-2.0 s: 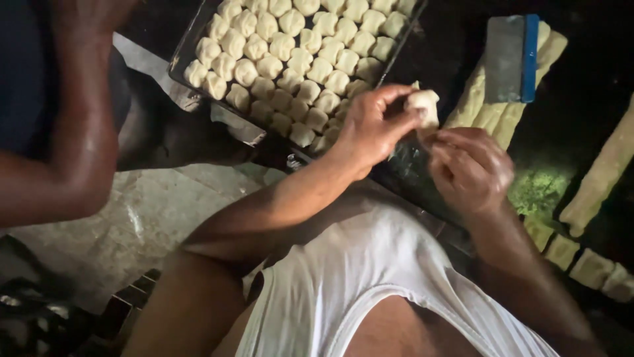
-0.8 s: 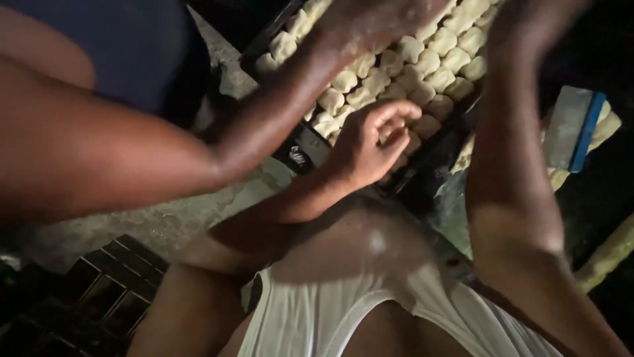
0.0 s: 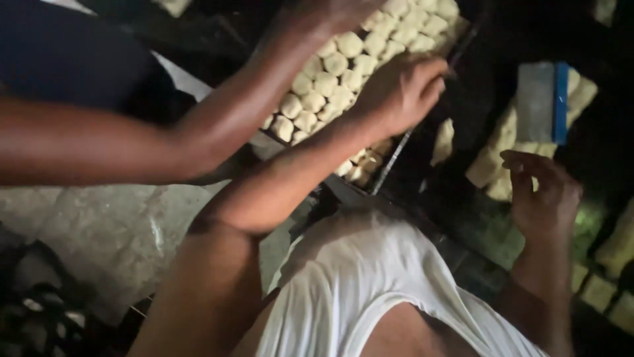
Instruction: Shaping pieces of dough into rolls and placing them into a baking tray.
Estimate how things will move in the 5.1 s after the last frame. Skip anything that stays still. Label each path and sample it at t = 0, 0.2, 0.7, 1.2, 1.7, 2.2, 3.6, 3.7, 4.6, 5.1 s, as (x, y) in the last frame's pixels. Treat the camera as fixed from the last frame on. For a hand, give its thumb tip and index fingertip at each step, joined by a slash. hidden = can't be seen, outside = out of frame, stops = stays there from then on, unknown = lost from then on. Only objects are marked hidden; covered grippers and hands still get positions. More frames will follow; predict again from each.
left hand: (433, 82)/(434, 71) (432, 160)/(437, 141) (398, 179)/(401, 170) (342, 69)/(335, 72) (276, 218)/(272, 220) (269, 239)/(264, 242) (335, 129)/(330, 122) (340, 131)/(336, 125) (302, 171)/(293, 160) (303, 137)/(292, 107)
right hand: (518, 161)/(509, 158) (540, 178)/(526, 176) outside outside outside (472, 47)/(474, 23) (433, 67)/(463, 41) (424, 83)/(450, 51) (320, 102)/(304, 99) (369, 176)/(361, 174)

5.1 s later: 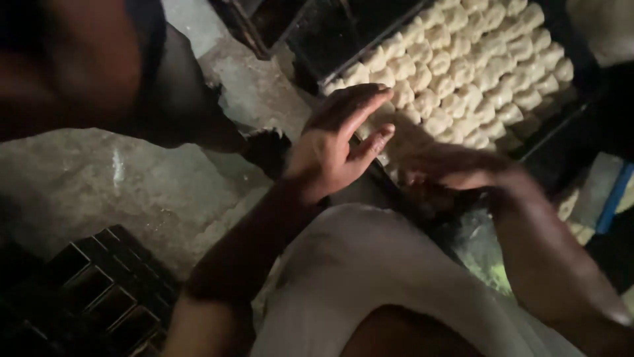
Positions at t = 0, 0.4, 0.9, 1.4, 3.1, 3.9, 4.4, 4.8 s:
baking tray filled with dough rolls: (456, 84) (456, 84) (456, 84) (456, 84) hidden outside hidden hidden
square piece of dough: hidden hidden hidden hidden (594, 301) (594, 301) (594, 301) (568, 312)
left hand: (388, 132)/(384, 95) (389, 131)/(395, 110) (388, 120)/(392, 106) (391, 114)/(393, 105) (462, 144)/(474, 131) (510, 174)/(525, 164) (526, 222)/(538, 212) (482, 253)/(494, 244)
right hand: (417, 172)/(404, 168) (439, 143)/(442, 122) (437, 39)/outside (453, 109)/(495, 75) unknown

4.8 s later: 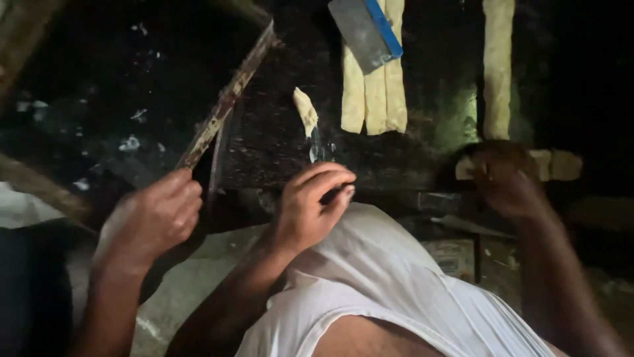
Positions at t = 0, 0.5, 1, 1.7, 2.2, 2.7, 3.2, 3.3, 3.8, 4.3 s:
square piece of dough: (468, 169) (284, 171) (280, 111) (320, 138) (304, 137) (301, 157) (258, 167) (255, 166) (257, 161) (242, 165)
elongated dough scrap: (305, 111) (305, 111) (321, 122) (355, 144) (303, 159) (231, 180) stops
tiny bit of dough: hidden hidden hidden hidden hidden hidden (190, 196) (176, 194) (116, 189) (116, 189)
left hand: (348, 188)/(348, 175) (298, 167)/(300, 168) (300, 109)/(289, 90) (331, 134)/(331, 125) (324, 130)/(336, 122) (335, 157)/(323, 149) (279, 170)/(270, 170) (275, 172)/(267, 172) (286, 154)/(290, 140) (271, 156)/(278, 146)
right hand: (472, 170)/(474, 157) (321, 156)/(319, 138) (311, 150)/(304, 138) (365, 130)/(362, 127) (331, 149)/(333, 132) (340, 135)/(337, 127) (324, 123)/(323, 111) (299, 113)/(299, 96) (284, 140)/(281, 133) (282, 148)/(264, 138)

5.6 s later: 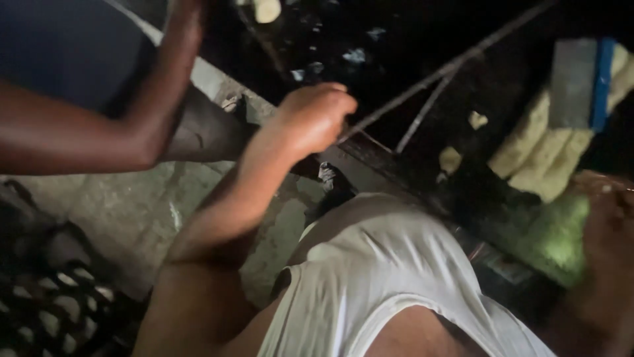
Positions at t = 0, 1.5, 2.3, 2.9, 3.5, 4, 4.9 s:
square piece of dough: hidden (402, 99) (445, 163) (466, 176) (460, 159) (460, 138) (348, 80)
left hand: (332, 116)/(341, 120) (397, 110)/(408, 69) (450, 143)/(455, 142) (469, 185)/(474, 175) (468, 166)/(476, 152) (458, 151)/(473, 136) (324, 47)/(323, 20)
right hand: (601, 184)/(585, 180) (405, 166)/(405, 155) (444, 180)/(458, 171) (468, 172)/(491, 167) (548, 219)/(559, 210) (469, 180)/(478, 163) (361, 72)/(366, 63)

